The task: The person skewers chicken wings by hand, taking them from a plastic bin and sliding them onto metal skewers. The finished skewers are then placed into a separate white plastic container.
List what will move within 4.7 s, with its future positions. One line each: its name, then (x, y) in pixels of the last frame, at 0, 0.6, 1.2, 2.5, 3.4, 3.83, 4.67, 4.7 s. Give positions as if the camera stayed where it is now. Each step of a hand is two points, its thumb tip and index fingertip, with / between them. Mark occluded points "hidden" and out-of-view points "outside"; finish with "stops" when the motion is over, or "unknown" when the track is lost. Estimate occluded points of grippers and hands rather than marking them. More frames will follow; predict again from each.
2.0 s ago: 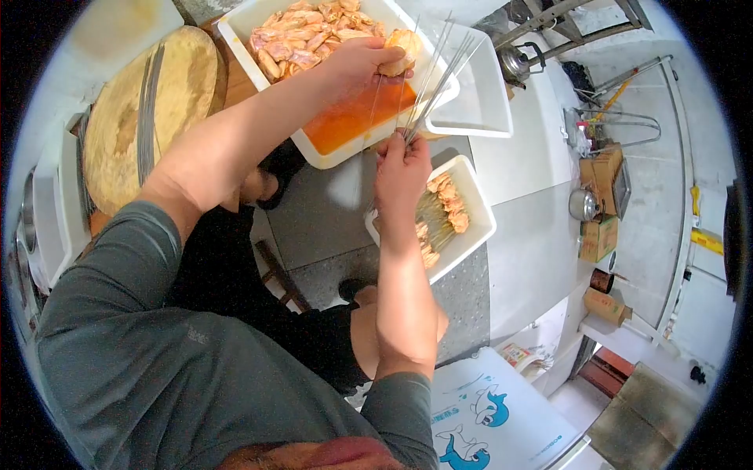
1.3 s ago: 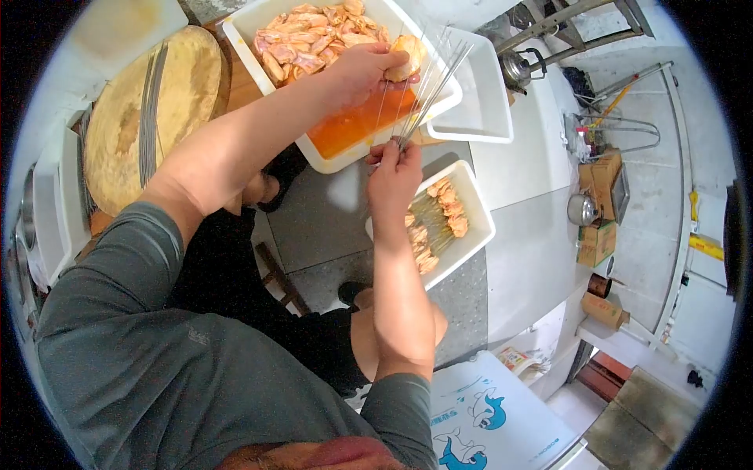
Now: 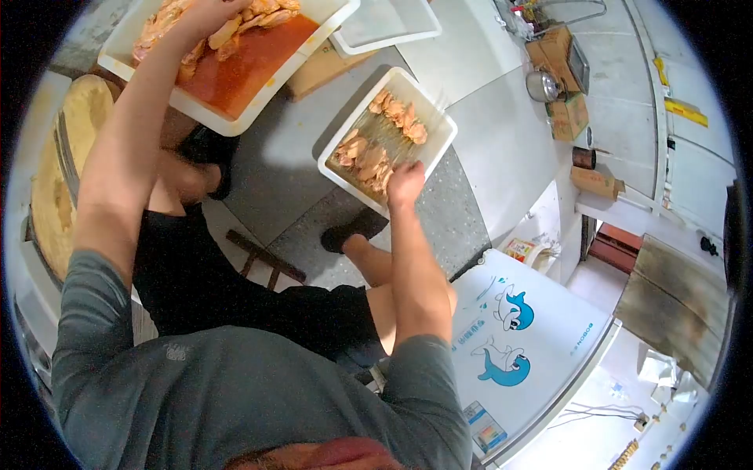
bundle of metal skewers: (421, 143) (424, 168) (458, 162) (409, 79) (407, 92) (409, 83) (409, 72) (409, 72)
left hand: (242, 5)/(233, 10) (254, 6)/(250, 8) (247, 11)/(242, 10) (215, 26)/(208, 23) (208, 42)/(209, 30) (227, 40)/(225, 31) (211, 44)/(206, 32) (209, 40)/(202, 27)
right hand: (406, 162)/(406, 164) (408, 170)/(409, 174) (461, 151)/(454, 151) (391, 125)/(380, 126) (390, 128)/(378, 134) (396, 117)/(382, 122) stops

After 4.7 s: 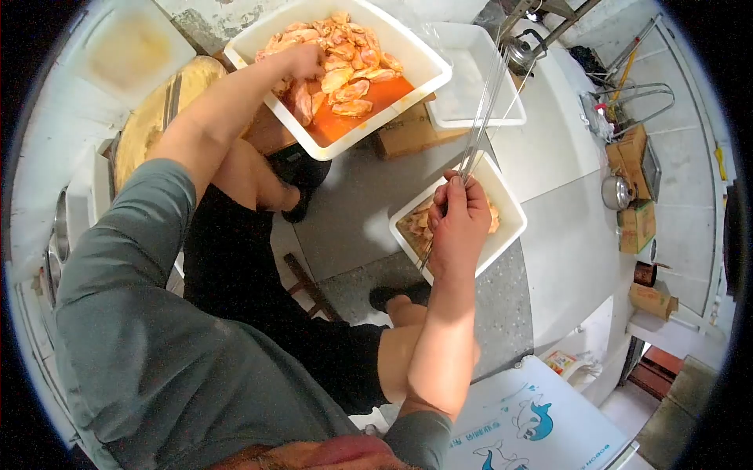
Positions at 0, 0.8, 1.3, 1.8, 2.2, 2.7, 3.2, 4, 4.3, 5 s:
bundle of metal skewers: (475, 139) (481, 143) (479, 140) (477, 142) (462, 141) (460, 137) (422, 128) (401, 108) (401, 110) (395, 107)
marinated chicken wing: hidden hidden hidden (337, 58) (338, 52) (335, 45) (331, 37) (343, 30) stops
left hand: (322, 75)/(319, 62) (297, 87)/(308, 75) (313, 71)/(311, 62) (333, 59)/(328, 57) (333, 59)/(334, 51) (315, 55)/(324, 42) (344, 43)/(339, 30) (350, 32)/(348, 27) (350, 30)/(351, 32) (352, 30)/(353, 31)
right hand: (457, 178)/(445, 176) (462, 183)/(451, 182) (461, 176)/(449, 176) (459, 177)/(446, 177) (444, 178)/(431, 185) (442, 174)/(429, 184) (408, 174)/(401, 178) (383, 150)/(381, 158) (382, 148)/(382, 154) (375, 147)/(379, 150)

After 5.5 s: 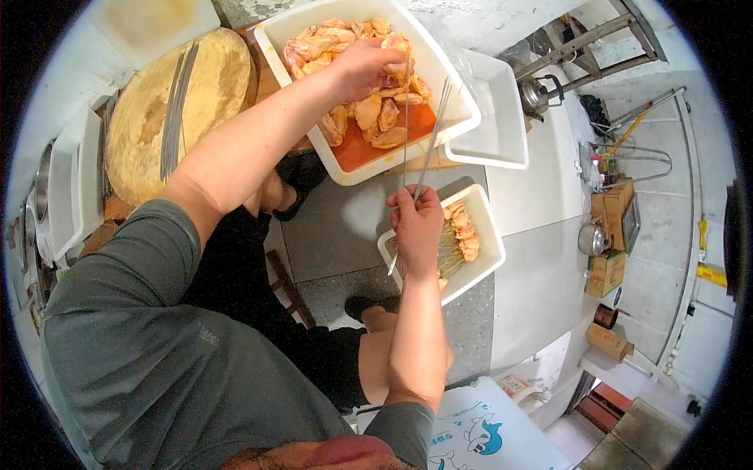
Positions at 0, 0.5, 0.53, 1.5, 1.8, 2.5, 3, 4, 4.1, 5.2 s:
bundle of metal skewers: (428, 153) (434, 155) (435, 155) (427, 155) (430, 153) (432, 143) (435, 130) (424, 130) (423, 131) (412, 137)
marinated chicken wing: (397, 54) (395, 54) (395, 54) (389, 38) (397, 47) (412, 71) (417, 82) (394, 49) (393, 48) (400, 48)
left hand: (408, 59)/(406, 59) (404, 54)/(400, 53) (404, 54)/(399, 53) (396, 36)/(392, 37) (407, 51)/(403, 52) (421, 73)/(419, 76) (419, 77)/(413, 80) (398, 41)/(401, 50) (398, 41)/(401, 50) (406, 44)/(410, 52)
right hand: (401, 189)/(404, 192) (406, 188)/(407, 193) (407, 188)/(407, 192) (406, 190)/(403, 193) (407, 190)/(402, 194) (405, 174)/(398, 179) (406, 168)/(402, 172) (402, 179)/(398, 177) (401, 179)/(398, 178) (395, 182)/(393, 182)

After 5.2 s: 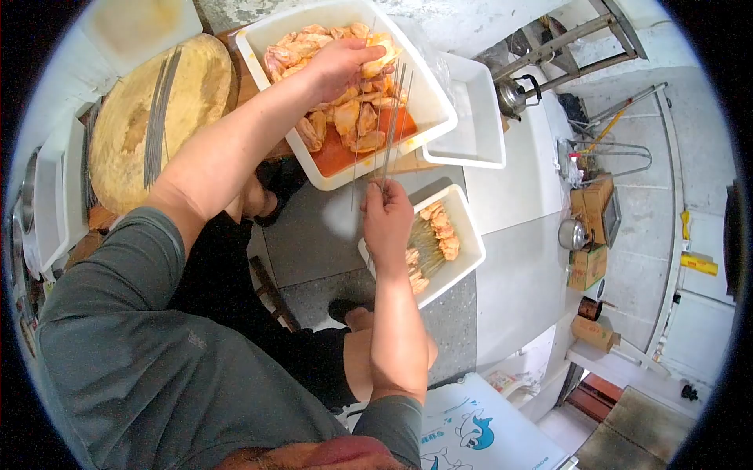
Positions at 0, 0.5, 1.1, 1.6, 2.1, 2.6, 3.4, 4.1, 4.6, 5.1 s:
bundle of metal skewers: (389, 141) (403, 137) (414, 123) (420, 115) (413, 116) (402, 117) (438, 185) (459, 281) (449, 296) (431, 295)
marinated chicken wing: (378, 54) (389, 57) (398, 65) (400, 75) (391, 73) (383, 69) (444, 121) (462, 260) stops
left hand: (384, 50)/(388, 57) (392, 57)/(398, 64) (401, 70)/(406, 75) (401, 74)/(403, 82) (392, 66)/(392, 74) (381, 60)/(378, 65) (337, 77)/(323, 72) (312, 93)/(308, 83) stops
right hand: (374, 185)/(372, 185) (382, 176)/(375, 181) (385, 162)/(376, 167) (390, 150)/(382, 155) (384, 153)/(375, 162) (374, 158)/(368, 165) (413, 202)/(405, 201) (447, 285)/(443, 286) (433, 301)/(433, 303) (422, 299)/(421, 298)

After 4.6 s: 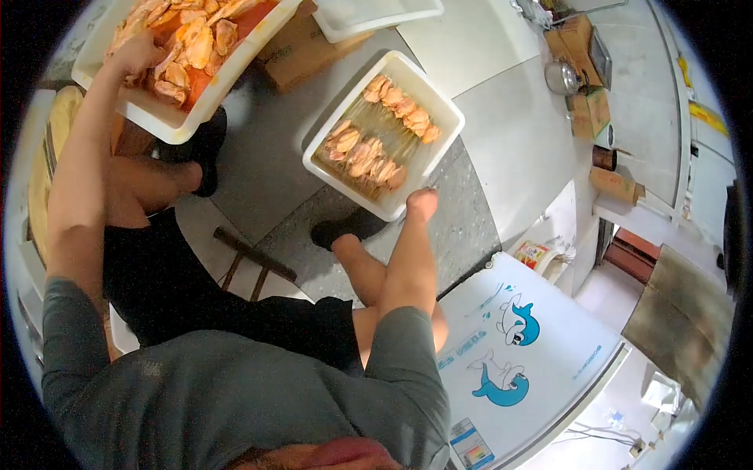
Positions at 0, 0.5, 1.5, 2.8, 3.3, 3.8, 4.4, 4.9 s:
bundle of metal skewers: (435, 179) (414, 184) (288, 94) (259, 53) (257, 51) (257, 52) (256, 52) (246, 58)
marinated chicken wing: hidden hidden (152, 15) outside outside outside outside outside
left hand: (164, 51)/(157, 46) (160, 52)/(154, 48) (146, 4)/outside outside outside outside outside outside
right hand: (418, 190)/(421, 193) (404, 193)/(404, 192) (279, 136)/(270, 142) (245, 104)/(249, 105) (243, 103)/(246, 107) unknown

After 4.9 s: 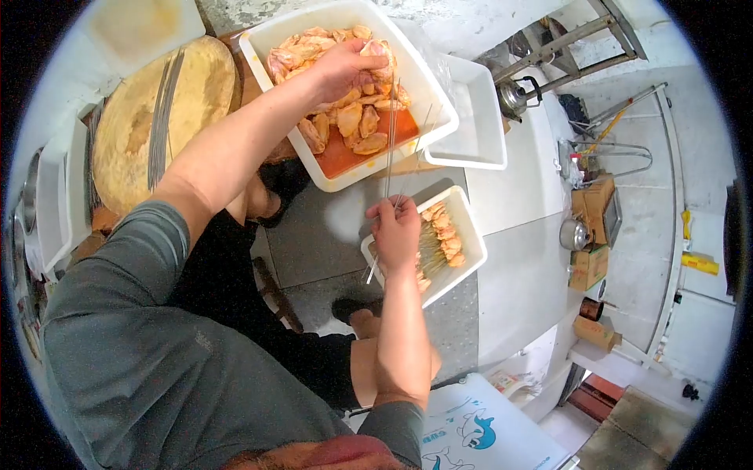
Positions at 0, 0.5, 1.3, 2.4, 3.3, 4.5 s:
bundle of metal skewers: (407, 172) (409, 175) (416, 172) (413, 171) (423, 167) (436, 149)
marinated chicken wing: (378, 58) (384, 64) (384, 62) (385, 62) (402, 80) (398, 73)
left hand: (387, 59)/(388, 50) (393, 65)/(394, 63) (391, 59)/(389, 56) (393, 58)/(395, 57) (406, 79)/(409, 80) (393, 71)/(396, 77)
right hand: (384, 200)/(385, 203) (388, 199)/(387, 203) (395, 200)/(393, 196) (391, 199)/(388, 204) (399, 191)/(392, 194) (410, 176)/(404, 176)

